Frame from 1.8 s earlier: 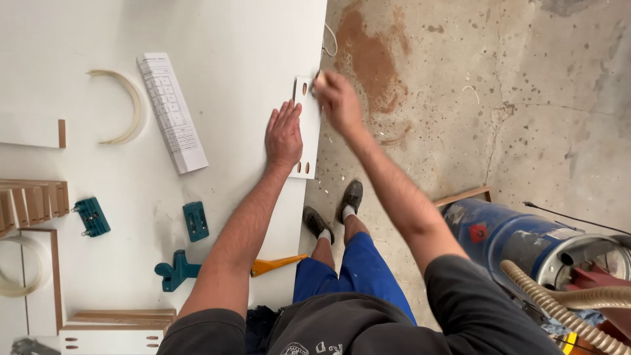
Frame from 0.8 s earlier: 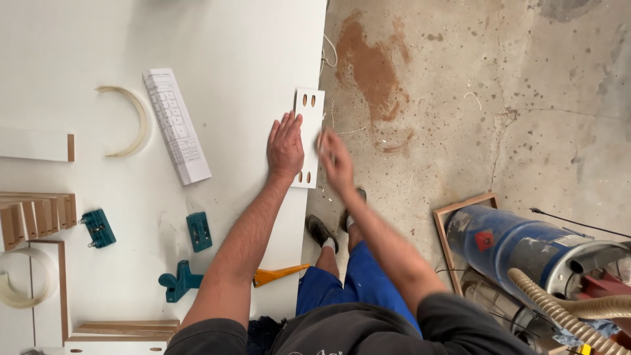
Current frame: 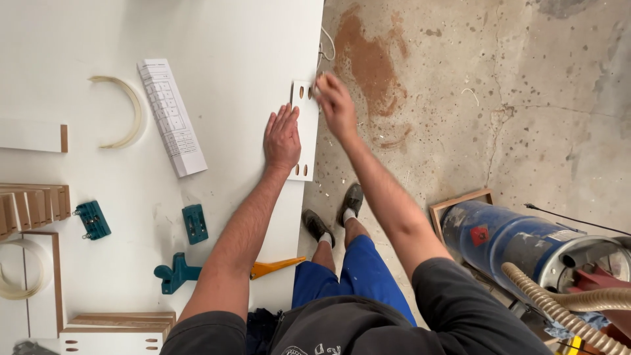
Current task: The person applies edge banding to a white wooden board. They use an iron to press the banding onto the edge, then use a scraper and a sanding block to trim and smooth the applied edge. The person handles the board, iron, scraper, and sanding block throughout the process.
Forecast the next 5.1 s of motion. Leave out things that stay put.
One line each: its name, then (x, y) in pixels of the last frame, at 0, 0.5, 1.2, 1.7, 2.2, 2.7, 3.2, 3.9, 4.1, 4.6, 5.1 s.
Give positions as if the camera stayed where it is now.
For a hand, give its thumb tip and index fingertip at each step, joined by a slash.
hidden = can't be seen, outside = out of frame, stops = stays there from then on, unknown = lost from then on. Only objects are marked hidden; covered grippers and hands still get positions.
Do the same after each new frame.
white board with pocket holes: (304, 130) (304, 130) (304, 130) (331, 138) (394, 153) (407, 214) (398, 283) (393, 329) (402, 302) (336, 227) (375, 250)
sanding block: (318, 84) (318, 87) (283, 215) (272, 216) stops
left hand: (297, 121)/(298, 107) (298, 121)/(299, 108) (302, 120)/(299, 106) (335, 134)/(327, 128) (400, 164)/(385, 159) (397, 205)/(393, 210) (401, 282)/(389, 271) (391, 309)/(390, 312) (394, 290)/(395, 289) (319, 221)/(331, 214) (342, 211)/(350, 194)
right hand: (313, 94)/(314, 81) (314, 97)/(312, 86) (270, 213)/(274, 211) (337, 174)/(332, 162) (407, 168)/(381, 156) (414, 267)/(406, 252) (455, 302)/(452, 292) (489, 260)/(485, 258) (490, 276)/(456, 234) (383, 307)/(382, 304) (407, 345)/(413, 339)

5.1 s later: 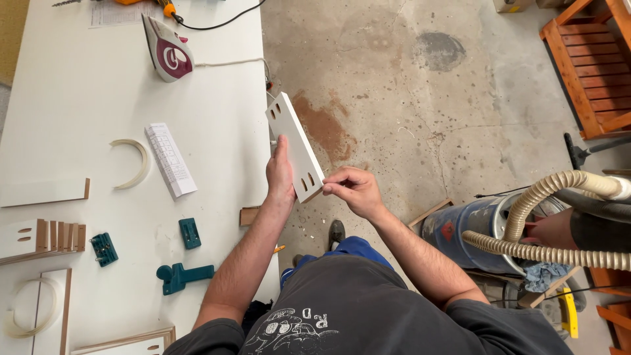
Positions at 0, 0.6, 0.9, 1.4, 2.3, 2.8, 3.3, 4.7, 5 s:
white board with pocket holes: (295, 147) (320, 169) (330, 170) (334, 169) (275, 99) (238, 134) (177, 134) (30, 190) (49, 183)
left hand: (276, 140)/(284, 140) (311, 172)/(304, 172) (320, 182)/(307, 177) (324, 181)/(312, 174) (266, 87)/(274, 103) (253, 116)/(228, 151) (175, 111)/(168, 146) (69, 161)/(46, 185) (160, 184)/(160, 188)
right hand: (322, 188)/(324, 182) (350, 158)/(360, 126) (356, 157)/(367, 133) (365, 150)/(373, 139) (334, 124)/(337, 128) (266, 129)/(261, 130) (202, 124)/(199, 126) (184, 126)/(183, 122) (193, 121)/(197, 121)

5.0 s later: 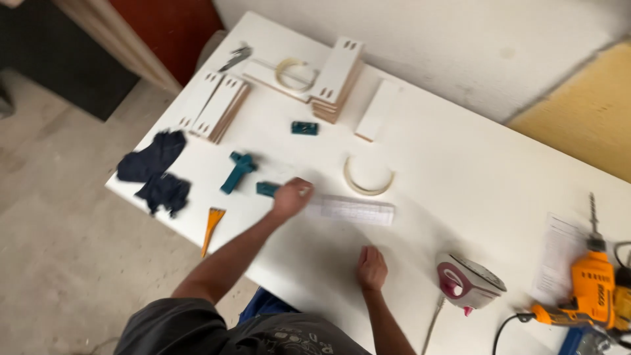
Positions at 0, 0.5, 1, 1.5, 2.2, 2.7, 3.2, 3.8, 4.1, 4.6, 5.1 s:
white board with pocket holes: (218, 106) (220, 104) (227, 107) (292, 185) (392, 287) (384, 283) (375, 277) (371, 265) (373, 263) (375, 261) (378, 273)
left hand: (312, 189)/(311, 186) (215, 134)/(205, 126) (228, 133)/(217, 119) (259, 207)/(279, 189) (355, 318)/(382, 292) (342, 290)/(372, 289) (336, 281)/(363, 280) (349, 273)/(364, 265) (352, 268)/(365, 260) (355, 265)/(369, 256) (388, 250)/(384, 236)
right hand: (365, 248)/(365, 253) (363, 251)/(365, 255) (341, 279)/(345, 287) (337, 256)/(327, 247) (403, 316)/(409, 306) (395, 311)/(396, 300) (383, 299)/(385, 292) (385, 288)/(392, 281) (397, 286)/(394, 276) (374, 287)/(391, 273) (374, 289)/(388, 283)

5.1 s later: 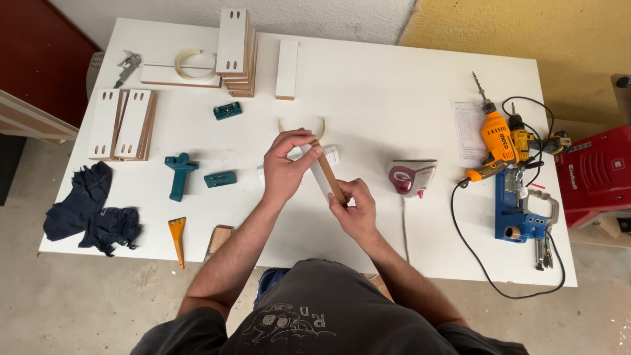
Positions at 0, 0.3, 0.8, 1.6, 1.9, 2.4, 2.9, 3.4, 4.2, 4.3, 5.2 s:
white board with pocket holes: (326, 177) (326, 179) (338, 178) (336, 174) (338, 176) (319, 200) (311, 204) stops
cream edge banding strip: (299, 144) (299, 144) (299, 144) (299, 144) (299, 144) (299, 144) (299, 144) (306, 140) (330, 226) (328, 222) (309, 204)
left hand: (322, 149)/(314, 139) (310, 138)/(307, 142) (330, 180)/(324, 164) (318, 181)/(322, 171) (317, 206)/(315, 189) (294, 207)/(299, 201) (298, 165)/(296, 165) (302, 137)/(301, 139) (310, 237)/(309, 235) (305, 237)/(304, 233) (274, 208)/(273, 207)
right hand: (331, 195)/(338, 183) (335, 198)/(341, 186) (350, 175)/(342, 170) (348, 171)/(345, 169) (346, 175)/(366, 157) (336, 197)/(345, 188) (355, 204)/(357, 200) (363, 228)/(360, 234) (349, 219)/(350, 217) (348, 217)/(351, 215) (346, 199)/(345, 196)

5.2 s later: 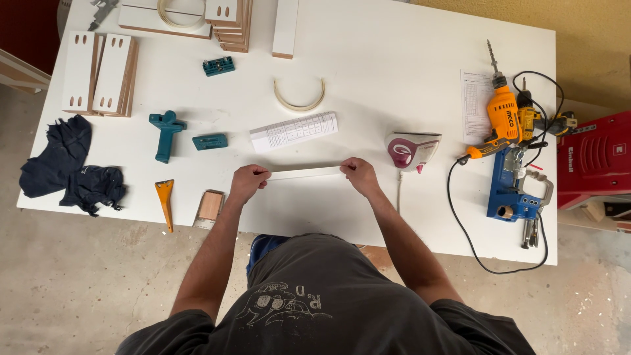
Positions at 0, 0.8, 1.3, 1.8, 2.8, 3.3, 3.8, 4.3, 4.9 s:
folded printed paper: (294, 131) (294, 131) (300, 127) (298, 146) (314, 172) (307, 173) (308, 173) (315, 173) (315, 173)
white and purple clothes iron: (411, 151) (411, 151) (411, 151) (411, 151) (411, 151) (411, 151) (411, 151) (411, 151) (391, 149)
left hand: (268, 175)/(267, 173) (269, 175)/(267, 172) (292, 138)/(293, 123) (288, 153)/(299, 143) (306, 176)/(313, 173) (276, 180)/(286, 174) (280, 178)/(285, 175) (312, 174)/(316, 176) (313, 176)/(317, 176)
right hand: (343, 169)/(342, 167) (342, 167)/(342, 164) (342, 165)/(344, 162) (344, 167)/(345, 165) (351, 164)/(355, 156) (343, 173)/(343, 171) (343, 173)/(343, 173) (371, 178)/(370, 176) (389, 154)/(402, 152)

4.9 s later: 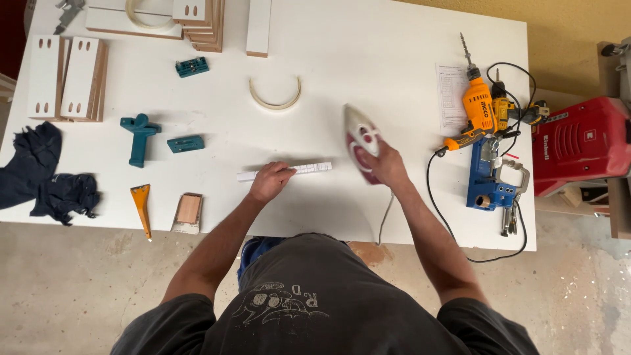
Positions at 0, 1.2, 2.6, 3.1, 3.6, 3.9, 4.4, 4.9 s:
folded printed paper: (289, 171) (278, 173) (274, 176) (270, 174) (271, 173) (274, 171) (274, 171) (264, 171)
white and purple clothes iron: (364, 144) (312, 167) (250, 174) (257, 174) (299, 169) (327, 167) (319, 167) (277, 171)
left hand: (290, 174)/(293, 174) (251, 171)/(235, 167) (232, 189)/(240, 180) (239, 186)/(239, 183) (245, 171)/(240, 177) (245, 171)/(240, 177) (245, 171)/(239, 177) (210, 173)/(239, 177)
right hand: (359, 148)/(374, 146) (303, 165)/(318, 157) (233, 176)/(252, 165) (240, 175)/(261, 164) (288, 170)/(306, 159) (319, 166)/(337, 157) (308, 167)/(326, 159) (262, 173)/(280, 163)

